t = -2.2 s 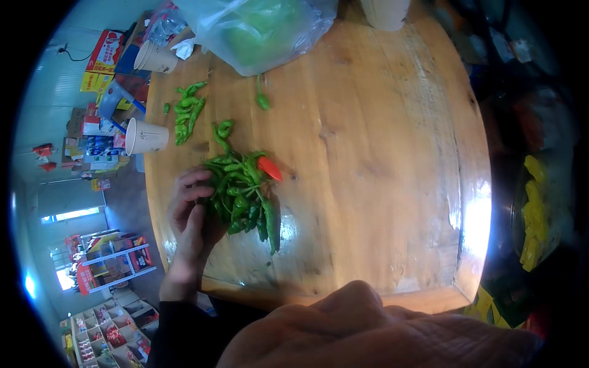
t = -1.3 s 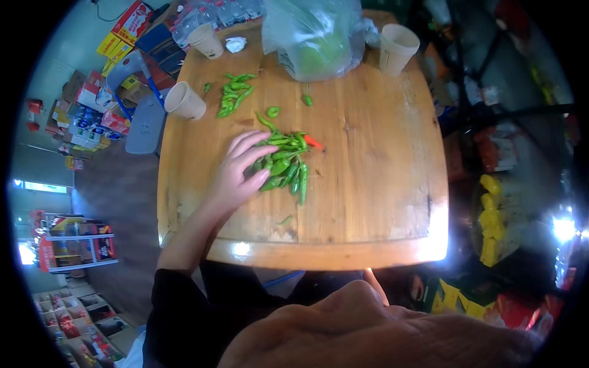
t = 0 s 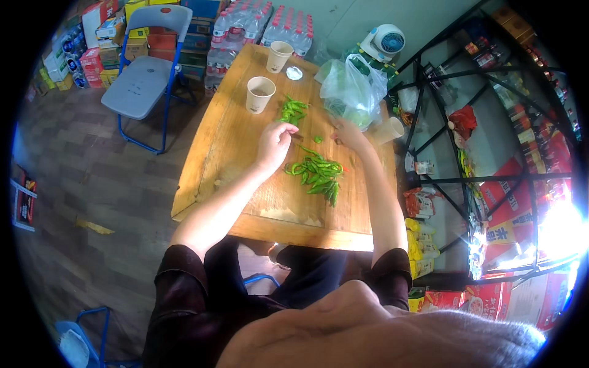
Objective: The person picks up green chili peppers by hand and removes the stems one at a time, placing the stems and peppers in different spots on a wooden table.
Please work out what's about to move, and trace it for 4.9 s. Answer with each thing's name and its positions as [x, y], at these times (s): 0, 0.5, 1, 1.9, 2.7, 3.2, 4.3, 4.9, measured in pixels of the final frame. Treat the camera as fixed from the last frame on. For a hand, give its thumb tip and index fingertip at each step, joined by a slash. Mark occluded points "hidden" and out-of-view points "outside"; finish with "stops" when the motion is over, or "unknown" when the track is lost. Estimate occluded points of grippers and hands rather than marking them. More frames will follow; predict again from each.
handful of green chili peppers: hidden hidden hidden hidden [290, 141] [279, 145] [283, 157] [295, 154]
left hand: [287, 133]/[294, 130] [294, 138]/[301, 134] [305, 154]/[304, 146] [285, 136]/[290, 137] [285, 131]/[290, 138] [281, 129]/[286, 136] [297, 142]/[301, 144] [311, 154]/[309, 153]
right hand: [335, 130]/[329, 123] [335, 135]/[343, 137] [311, 147]/[314, 149] [317, 156]/[323, 156] [333, 143]/[329, 150] [339, 161]/[342, 164] [345, 149]/[341, 156] [315, 150]/[310, 157]

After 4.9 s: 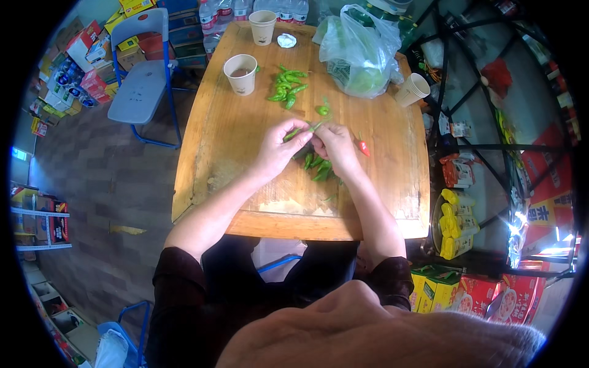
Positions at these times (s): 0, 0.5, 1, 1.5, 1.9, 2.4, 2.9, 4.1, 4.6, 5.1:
red chili pepper: [363, 147] [363, 147] [363, 147] [357, 134] [312, 130] [301, 130] hidden [296, 132] hidden hidden
handful of green chili peppers: [291, 135] [289, 134] [265, 124] [281, 139] [279, 133] [277, 124] [274, 117] [290, 136] stops
left hand: [310, 133]/[308, 131] [306, 134]/[306, 138] [269, 104]/[274, 111] [292, 119]/[294, 121] [305, 132]/[305, 129] [297, 124]/[300, 128] [290, 119]/[291, 116] [308, 139]/[304, 133] [299, 143]/[293, 140] [297, 145]/[293, 139]
right hand: [316, 125]/[312, 135] [310, 129]/[309, 135] [379, 108]/[372, 114] [353, 127]/[361, 137] [319, 122]/[317, 131] [315, 123]/[312, 138] [344, 112]/[337, 108] [316, 126]/[315, 136] [359, 110]/[350, 108] [336, 117]/[331, 118]

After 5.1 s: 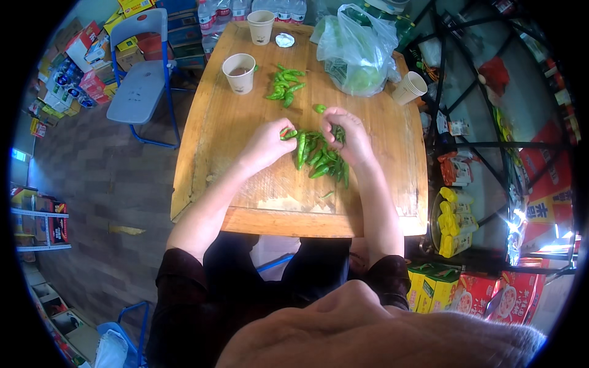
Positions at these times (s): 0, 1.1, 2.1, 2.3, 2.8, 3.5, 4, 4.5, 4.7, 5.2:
handful of green chili peppers: [288, 134] [287, 134] [280, 129] [278, 134] [273, 127] [270, 129] [279, 124] [273, 129] [269, 127] [275, 137]
left hand: [295, 143]/[290, 137] [303, 143]/[301, 136] [297, 133]/[296, 133] [289, 119]/[288, 118] [279, 111]/[280, 111] [278, 110]/[282, 108] [298, 131]/[301, 120] [276, 106]/[278, 115] [270, 101]/[273, 114] [287, 119]/[290, 121]
right hand: [333, 115]/[328, 116] [310, 128]/[310, 138] [335, 116]/[330, 113] [303, 130]/[303, 143] [299, 141]/[298, 147] [303, 150]/[314, 151] [310, 134]/[313, 137] [303, 137]/[302, 142] [298, 154]/[308, 152] [308, 137]/[311, 144]

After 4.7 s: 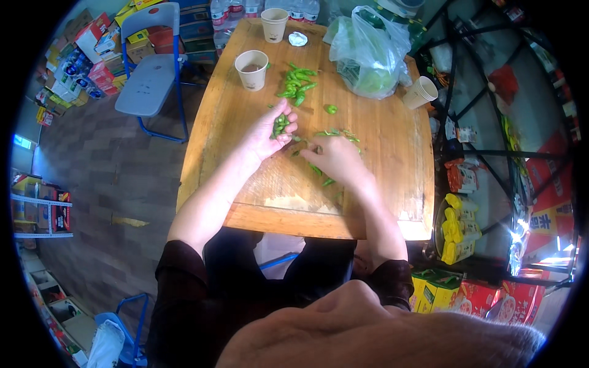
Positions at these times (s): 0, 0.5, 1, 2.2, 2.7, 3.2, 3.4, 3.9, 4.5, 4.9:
pile of green chili peppers: [324, 170] [324, 170] [324, 170] [324, 170] [324, 170] [350, 161] [343, 162] [315, 173] [308, 171] [308, 171]
handful of green chili peppers: [280, 125] [285, 135] [299, 135] hidden [304, 80] stops
left hand: [282, 99]/[285, 112] [299, 118]/[301, 120] [313, 135]/[312, 131] [317, 83]/[316, 69] [312, 92]/[314, 89] [358, 165]/[351, 137] [345, 169]/[347, 144] [310, 163]/[317, 148] [301, 140]/[302, 136] [304, 137]/[303, 132]
right hand: [308, 154]/[319, 152] [319, 137]/[322, 144] [323, 122]/[322, 133] [366, 101]/[365, 110] [368, 102]/[365, 105] [375, 102]/[369, 104] [374, 101]/[368, 104] [372, 100]/[371, 108] [329, 123]/[328, 127] [325, 127]/[323, 132]

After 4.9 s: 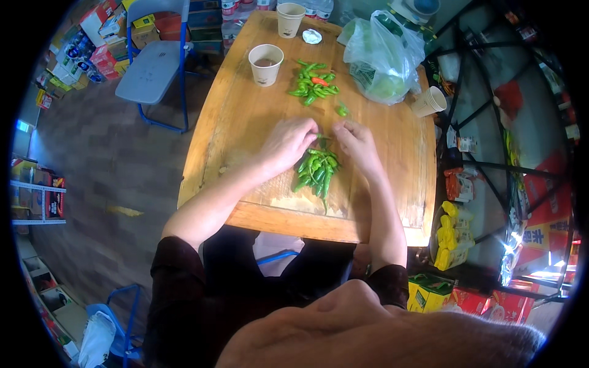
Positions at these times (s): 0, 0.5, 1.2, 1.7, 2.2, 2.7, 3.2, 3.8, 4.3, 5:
long curved green chili pepper: hidden hidden hidden [327, 134] [312, 109] [305, 112] [299, 114] [298, 126] [296, 111] [292, 91]
left hand: [313, 138]/[313, 132] [317, 139]/[318, 131] [314, 151]/[313, 144] [314, 144]/[310, 139] [312, 124]/[314, 125] [316, 123]/[328, 109] [311, 124]/[311, 119] [306, 129]/[309, 126] [299, 156]/[297, 147] [293, 100]/[292, 94]
right hand: [335, 129]/[333, 134] [327, 132]/[324, 135] [371, 118]/[361, 118] [359, 118]/[354, 118] [319, 134]/[315, 135] [334, 125]/[330, 136] [352, 121]/[345, 120] [326, 146]/[326, 141] [376, 118]/[368, 124] [361, 115]/[359, 124]

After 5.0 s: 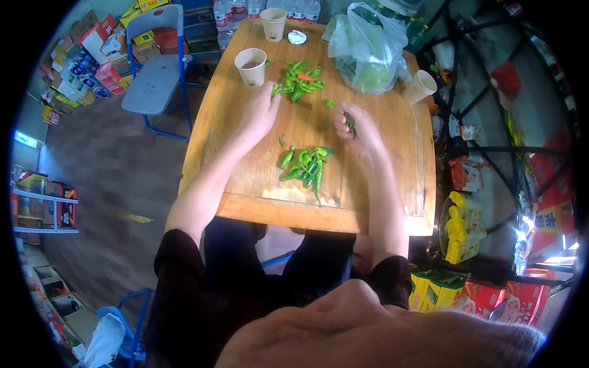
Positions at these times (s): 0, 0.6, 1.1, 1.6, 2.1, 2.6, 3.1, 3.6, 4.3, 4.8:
bunch of chili stems: [350, 123] hidden hidden hidden hidden [339, 125] [343, 124] [331, 136] [344, 126] [340, 126]
short green chili pepper: [322, 152] [318, 150] [314, 124] [303, 123] [305, 119] [285, 130] [286, 129] [288, 128] hidden hidden
slender green chili pepper: hidden hidden hidden hidden [297, 158] [297, 158] [299, 160] [303, 131] [298, 147] hidden
left hand: [280, 98]/[280, 92] [280, 99]/[278, 82] [313, 128]/[316, 117] [299, 127]/[304, 116] [307, 125]/[305, 118] [292, 117]/[298, 117] [296, 165]/[299, 160] [298, 116]/[303, 118] [306, 132]/[307, 127] [307, 161]/[309, 150]
right hand: [345, 104]/[344, 113] [323, 157]/[321, 143] [321, 124]/[322, 133] [310, 125]/[311, 137] [315, 119]/[313, 129] [341, 107]/[336, 117] [350, 106]/[339, 106] [324, 114]/[322, 116] [339, 108]/[333, 113] [336, 107]/[331, 111]

